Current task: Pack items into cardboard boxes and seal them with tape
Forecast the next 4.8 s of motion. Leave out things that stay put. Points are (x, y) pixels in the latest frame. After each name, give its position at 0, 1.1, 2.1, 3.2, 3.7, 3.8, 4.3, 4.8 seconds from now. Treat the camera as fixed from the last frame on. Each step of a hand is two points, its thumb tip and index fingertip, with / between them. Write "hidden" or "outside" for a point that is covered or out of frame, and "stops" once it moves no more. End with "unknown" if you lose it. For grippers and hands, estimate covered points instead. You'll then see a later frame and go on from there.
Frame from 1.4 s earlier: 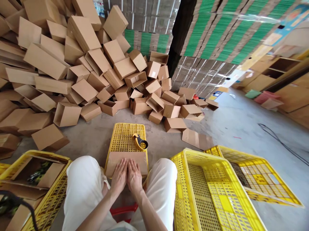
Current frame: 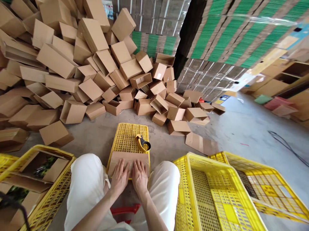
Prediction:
small taped cardboard box: (128, 165) (130, 167) (130, 165) (140, 158) (139, 159) (140, 160) (139, 160) (138, 163)
left hand: (127, 171)/(129, 163) (120, 166)/(118, 156) (120, 169)/(120, 160) (129, 156)/(128, 149) (130, 148)/(131, 146) (136, 149)/(132, 145) (134, 145)/(131, 145) (138, 148)/(132, 146)
right hand: (135, 169)/(133, 161) (142, 167)/(146, 159) (141, 169)/(145, 161) (136, 165)/(132, 157) (142, 151)/(146, 144) (144, 147)/(146, 144) (145, 147)/(145, 144) (146, 149)/(145, 149)

